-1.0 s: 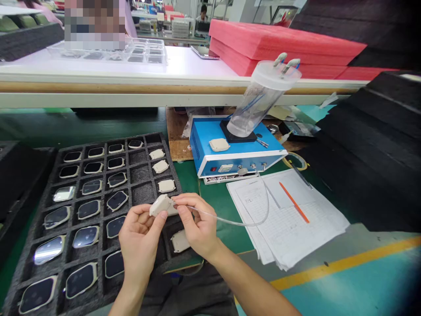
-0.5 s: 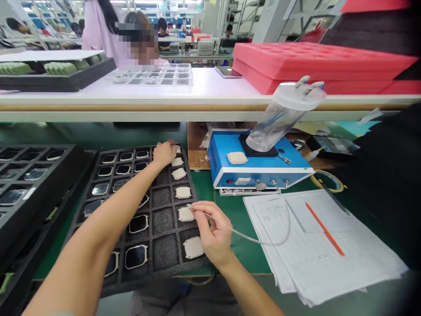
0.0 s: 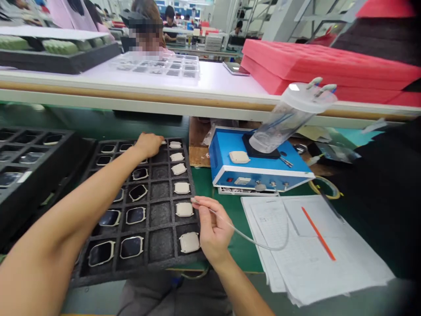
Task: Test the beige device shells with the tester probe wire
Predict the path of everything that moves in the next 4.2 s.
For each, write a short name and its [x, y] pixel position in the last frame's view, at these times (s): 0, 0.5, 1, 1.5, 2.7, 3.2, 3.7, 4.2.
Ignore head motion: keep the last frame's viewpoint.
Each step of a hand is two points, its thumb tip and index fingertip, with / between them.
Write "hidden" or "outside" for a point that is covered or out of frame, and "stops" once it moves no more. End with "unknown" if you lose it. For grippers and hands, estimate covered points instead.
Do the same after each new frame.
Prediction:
beige device shell: [167, 182] [171, 209] [171, 205] [171, 204] [176, 202] stops
grey tester probe wire: [255, 244] [253, 242] [246, 238] [244, 236] [248, 234] stops
left hand: [161, 146]/[162, 143] [177, 210]/[169, 202] [179, 212]/[169, 206] [179, 212]/[169, 206] [180, 211]/[170, 203] stops

